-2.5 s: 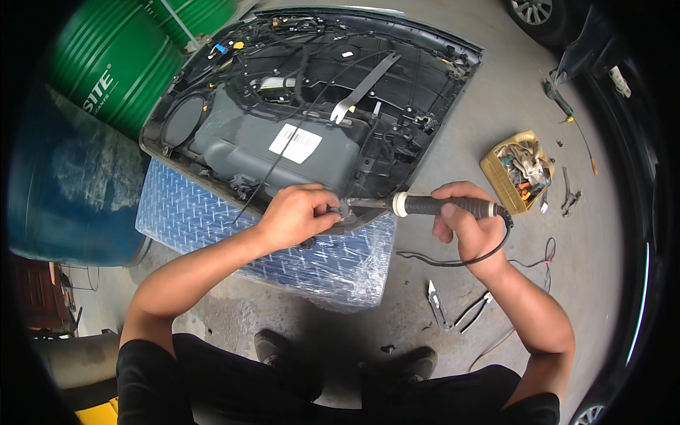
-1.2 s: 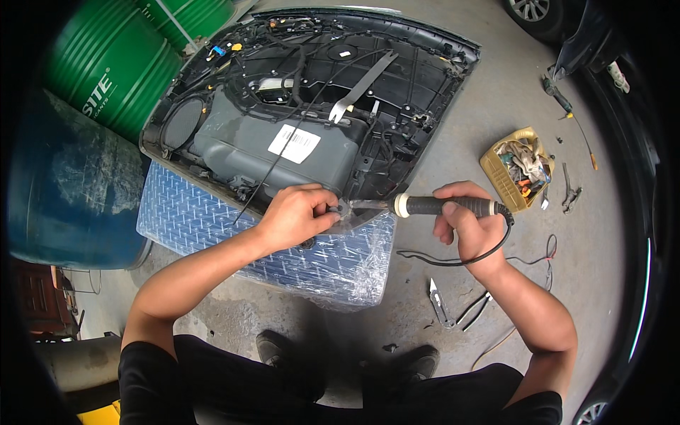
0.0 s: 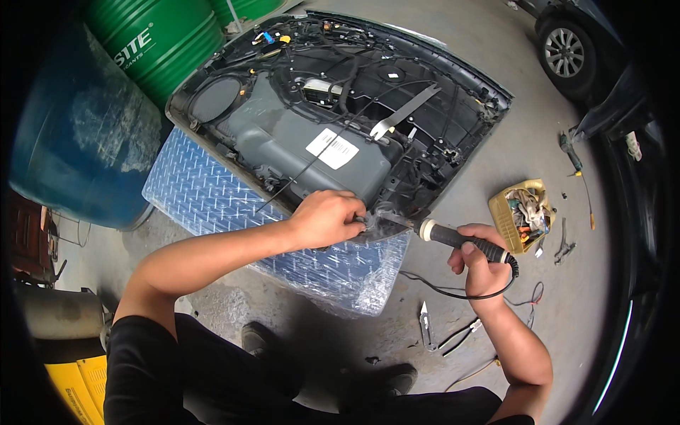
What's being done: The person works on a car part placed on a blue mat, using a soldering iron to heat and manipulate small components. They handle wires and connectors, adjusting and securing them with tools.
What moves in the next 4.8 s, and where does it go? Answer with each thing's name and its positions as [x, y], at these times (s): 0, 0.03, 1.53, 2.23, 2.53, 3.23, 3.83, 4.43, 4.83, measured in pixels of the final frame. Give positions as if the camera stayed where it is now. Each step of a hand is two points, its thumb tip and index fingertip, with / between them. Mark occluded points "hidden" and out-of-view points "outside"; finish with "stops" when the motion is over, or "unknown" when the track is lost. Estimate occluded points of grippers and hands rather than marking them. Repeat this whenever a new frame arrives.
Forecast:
right hand: [465, 245]/[460, 232] [465, 245]/[460, 232] [455, 242]/[449, 234] [466, 228]/[454, 224] [464, 228]/[454, 225] [461, 230]/[452, 230] [464, 230]/[452, 232] [468, 224]/[454, 228] [470, 222]/[456, 229]

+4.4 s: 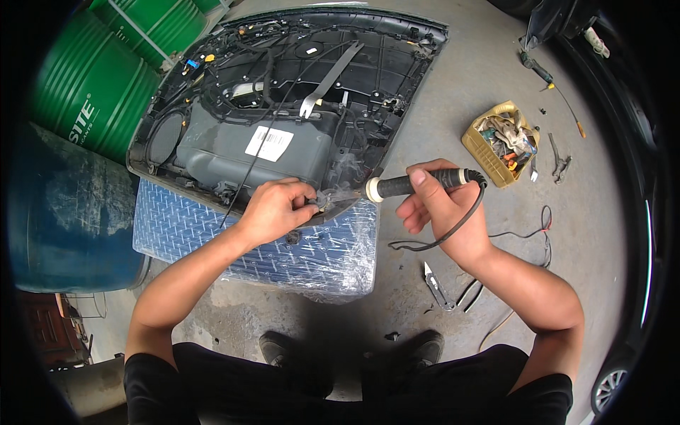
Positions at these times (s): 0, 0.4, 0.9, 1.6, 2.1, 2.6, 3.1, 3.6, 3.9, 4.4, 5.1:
soldering iron: [397, 186] [400, 185] [403, 179] [396, 184] [400, 180] [401, 182] [401, 183] [401, 185] [402, 183] [403, 188] [417, 167]
left hand: [313, 210]/[311, 200] [310, 210]/[309, 198] [310, 209]/[310, 197] [312, 210]/[310, 200] [313, 210]/[311, 199] [309, 210]/[309, 198] [310, 210]/[309, 198] [312, 210]/[310, 200] [312, 210]/[310, 198] [311, 209]/[307, 196] [314, 195]/[309, 188]
right hand: [417, 168]/[408, 178] [419, 166]/[411, 178] [423, 161]/[413, 174] [415, 171]/[406, 175] [425, 170]/[409, 170] [427, 176]/[409, 173] [428, 177]/[409, 174] [428, 180]/[409, 176] [431, 179]/[411, 174] [431, 182]/[413, 178] [438, 175]/[431, 159]

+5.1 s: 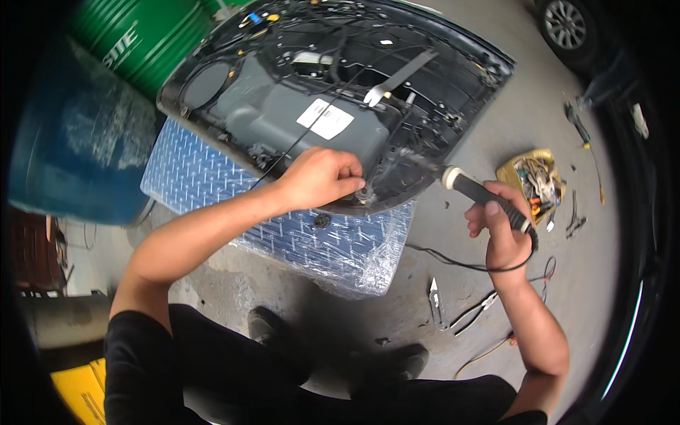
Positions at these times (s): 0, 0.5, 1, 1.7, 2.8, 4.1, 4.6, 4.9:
soldering iron: [471, 189] [518, 155] [469, 136] [483, 124] [537, 178] [558, 150] [491, 207] [486, 208]
black car door panel: [335, 91] [335, 91] [335, 87] [320, 94] [320, 108] stops
left hand: [358, 185]/[353, 177] [305, 187]/[308, 172] [227, 162]/[230, 148] [242, 185]/[239, 174] [307, 160]/[305, 154] [433, 146]/[433, 139] [440, 158]/[438, 145] [438, 159]/[436, 146]
right hand: [489, 203]/[484, 186] [499, 188]/[508, 167] [444, 162]/[457, 141] [466, 146]/[473, 126] [557, 196]/[563, 172] [597, 182]/[597, 170] [507, 238]/[511, 226] [501, 234]/[505, 225]

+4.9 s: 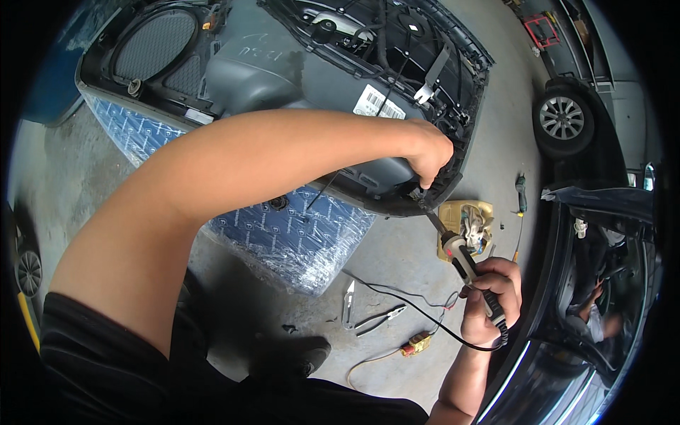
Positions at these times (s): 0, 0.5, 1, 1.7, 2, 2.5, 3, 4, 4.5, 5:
soldering iron: [464, 263] [444, 266] [434, 267] stops
right hand: [469, 290]/[475, 284] [443, 297]/[448, 289] [432, 298]/[435, 291] [422, 298]/[423, 293] [418, 299]/[421, 293] [418, 301]/[421, 293] [421, 303]/[426, 294] [425, 303]/[429, 295] [429, 301]/[432, 294] [424, 304]/[429, 295]

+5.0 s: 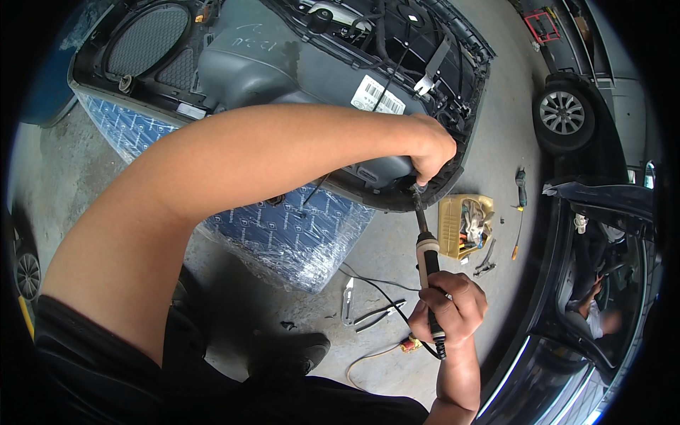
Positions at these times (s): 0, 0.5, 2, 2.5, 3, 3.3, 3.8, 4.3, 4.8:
right hand: [425, 302]/[429, 293] [424, 298]/[427, 290] [424, 297]/[427, 291] [422, 297]/[426, 290] [425, 298]/[429, 290] [423, 298]/[425, 290] [414, 303]/[419, 294] [409, 300]/[415, 291] [414, 305]/[419, 295]

